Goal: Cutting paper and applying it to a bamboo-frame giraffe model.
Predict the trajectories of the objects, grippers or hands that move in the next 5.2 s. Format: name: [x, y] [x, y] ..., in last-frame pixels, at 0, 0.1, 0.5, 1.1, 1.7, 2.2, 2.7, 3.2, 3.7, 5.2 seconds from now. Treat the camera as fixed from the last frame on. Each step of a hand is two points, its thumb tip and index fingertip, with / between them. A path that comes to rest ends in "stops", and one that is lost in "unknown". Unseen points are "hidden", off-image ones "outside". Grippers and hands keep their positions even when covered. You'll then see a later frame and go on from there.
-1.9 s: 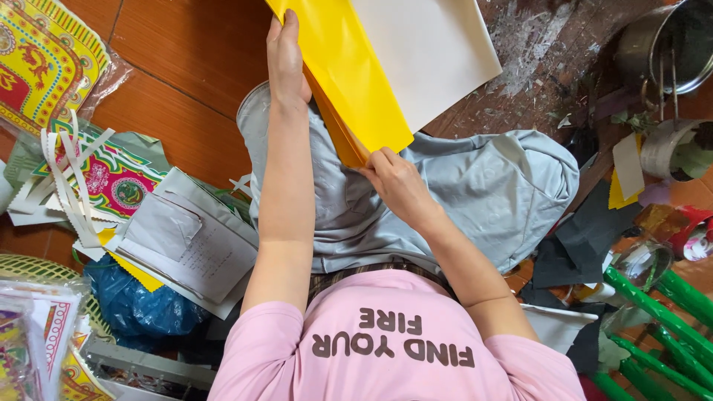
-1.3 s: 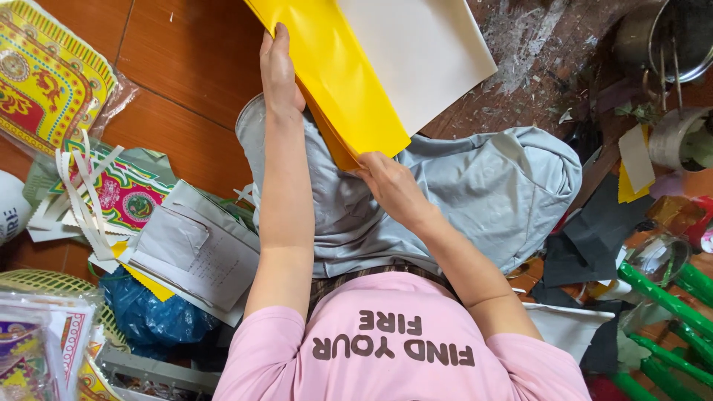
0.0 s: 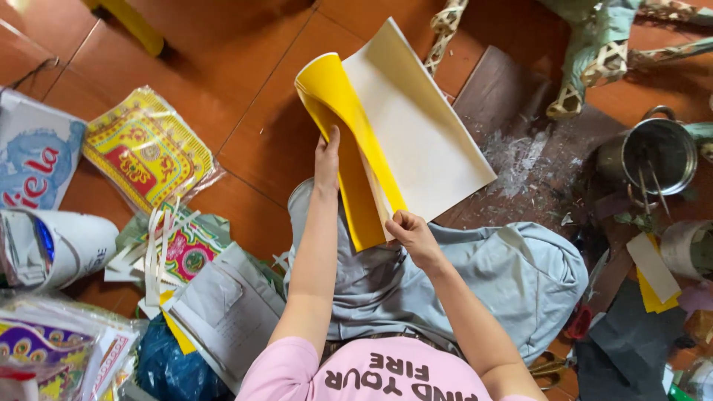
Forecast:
large stack of yellow-and-white paper sheets: [390, 139] [394, 139] [389, 140] [377, 137] [411, 127] [418, 117] [398, 117] [406, 121] [399, 123] [502, 127]
left hand: [331, 128]/[338, 120] [335, 135]/[339, 126] [331, 146]/[310, 120] [320, 165]/[314, 143] [407, 167]/[406, 161] [364, 128]/[324, 123] [378, 136]/[371, 137] [384, 127]/[370, 130] [377, 126]/[383, 129] [463, 189]/[462, 171]
right hand: [385, 222]/[396, 233] [399, 212]/[406, 224] [507, 163]/[516, 161] [486, 165]/[495, 153] [469, 166]/[480, 143] [477, 174]/[485, 142] [475, 172]/[478, 154] [473, 169]/[472, 159] [488, 162]/[468, 159] [562, 260]/[570, 237]

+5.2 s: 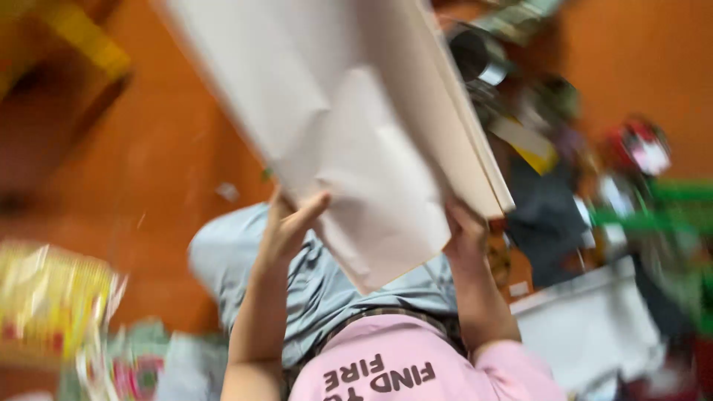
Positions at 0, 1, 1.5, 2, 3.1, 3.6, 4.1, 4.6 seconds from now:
large stack of yellow-and-white paper sheets: [351, 123] outside [678, 171] [608, 174] stops
folded white paper stack with yellow inside: [590, 329] [590, 329] [590, 329] [619, 362] [601, 230] [242, 136] [240, 153] [211, 129]
black paper piece: outside outside outside outside [577, 82] [168, 83] [315, 216] [341, 224]
right hand: [453, 205]/[449, 182] outside [687, 205]/[680, 193] [564, 315]/[593, 324] [611, 228]/[627, 225] [308, 138]/[305, 120] [313, 155]/[309, 139] [327, 255]/[331, 205]

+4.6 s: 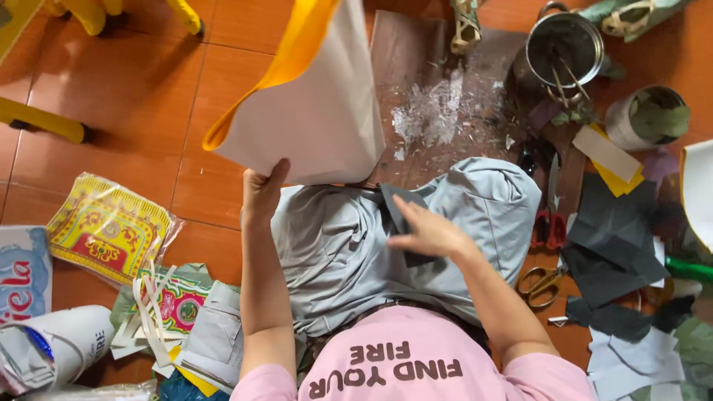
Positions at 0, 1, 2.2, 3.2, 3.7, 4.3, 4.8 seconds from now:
folded white paper stack with yellow inside: [306, 106] [274, 149] [267, 197] [205, 81] [185, 126] [200, 151] [229, 154]
black paper piece: [408, 217] [574, 289] hidden hidden hidden hidden hidden
left hand: [286, 163]/[290, 168] [264, 164]/[260, 171] [201, 198]/[172, 179] [275, 178]/[227, 134] [231, 173]/[232, 169] [233, 189]/[237, 186] [263, 215]/[271, 221]
right hand: [390, 246]/[398, 196] [604, 327]/[607, 310] [332, 156]/[319, 120] [281, 78]/[271, 67] [285, 121]/[281, 117] [337, 118]/[340, 99] [356, 139]/[358, 132]

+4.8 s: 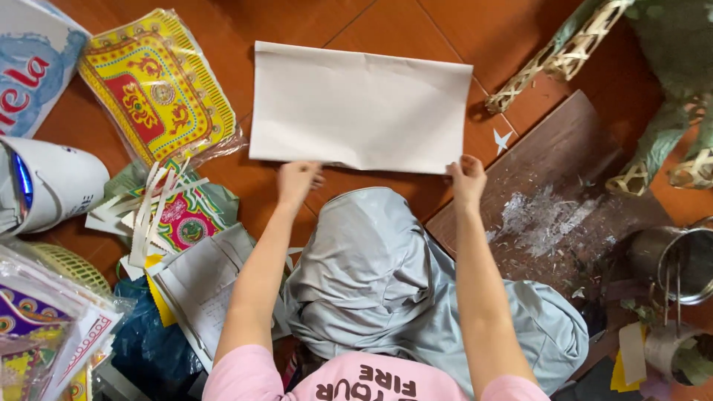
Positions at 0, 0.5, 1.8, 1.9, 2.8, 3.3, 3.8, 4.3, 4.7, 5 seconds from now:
folded white paper stack with yellow inside: [360, 108] [365, 102] [370, 102] [370, 102] [369, 110] [370, 107] [384, 104] [370, 104] stops
left hand: [318, 162]/[319, 170] [262, 145]/[256, 145] [264, 141]/[261, 128] [265, 142]/[261, 127] [340, 164]/[341, 140] [336, 167]/[333, 147] [311, 164]/[302, 137] [376, 126]/[374, 92] [308, 71]/[287, 42] [304, 69]/[285, 40]
right hand: [453, 161]/[459, 156] [461, 152]/[465, 154] [467, 146]/[464, 126] [467, 146]/[464, 125] [463, 149]/[468, 130] [333, 144]/[323, 116] [407, 141]/[419, 112] [422, 138]/[439, 115] [421, 141]/[437, 120] [314, 89]/[319, 60]

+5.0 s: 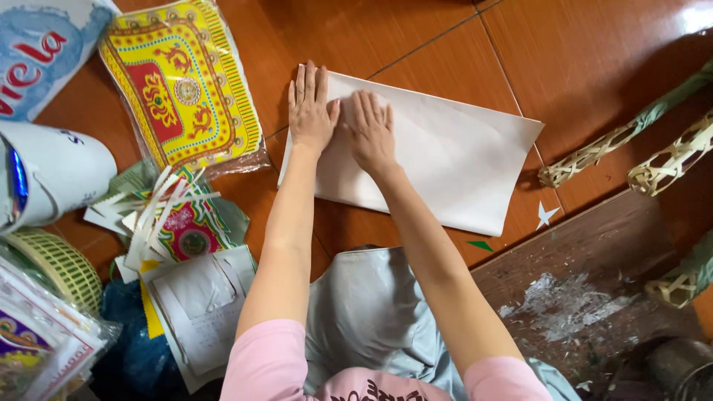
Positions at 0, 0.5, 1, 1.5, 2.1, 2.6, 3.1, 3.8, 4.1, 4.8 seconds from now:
folded white paper stack with yellow inside: [410, 154] [405, 148] [422, 137] [418, 145] [445, 155] [444, 126] [457, 156] [433, 133] [439, 140] [539, 152]
black-handled pinking shears: hidden hidden hidden [599, 390] [599, 390] [599, 390] [599, 390] [600, 373] [607, 378] [503, 319]
left hand: [338, 100]/[320, 65] [336, 95]/[315, 60] [307, 165]/[290, 148] [312, 169]/[301, 156] [332, 179]/[325, 153] [356, 169]/[356, 143] [391, 190]/[393, 165] [339, 168]/[333, 148] [345, 173]/[337, 153] [438, 180]/[434, 153]
right hand: [346, 126]/[356, 94] [501, 125]/[531, 107] [473, 194]/[484, 170] [496, 200]/[523, 193] [509, 240]/[534, 230] outside outside/[572, 395] [577, 377]/[614, 365] [593, 381]/[617, 363] [484, 313]/[478, 301]

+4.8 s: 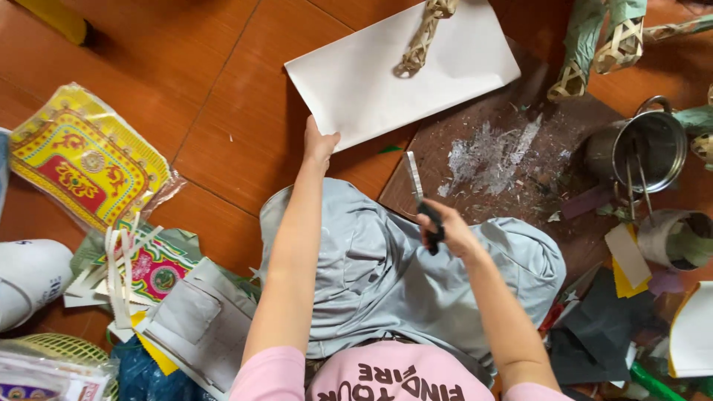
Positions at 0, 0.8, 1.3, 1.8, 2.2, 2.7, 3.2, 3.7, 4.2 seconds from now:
folded white paper stack with yellow inside: [401, 69] [396, 70] [397, 68] [393, 80] [391, 81] [394, 84] stops
black-handled pinking shears: [423, 206] [354, 162] [354, 155] [357, 177] [341, 158] [338, 145] [338, 128] [336, 120] [329, 104]
left hand: [339, 133]/[325, 114] [336, 135]/[317, 105] [336, 133]/[316, 105] [330, 125]/[307, 104] [326, 127]/[300, 101] [328, 127]/[304, 103] [333, 129]/[310, 102] [331, 126]/[302, 96] [329, 124]/[298, 94]
right hand: [419, 216]/[416, 212] [356, 175]/[355, 181] [354, 173]/[354, 176] [355, 198]/[358, 190] [343, 175]/[347, 184] [341, 158]/[345, 171] [340, 143]/[344, 128] [333, 132]/[341, 110] [324, 116]/[333, 93]

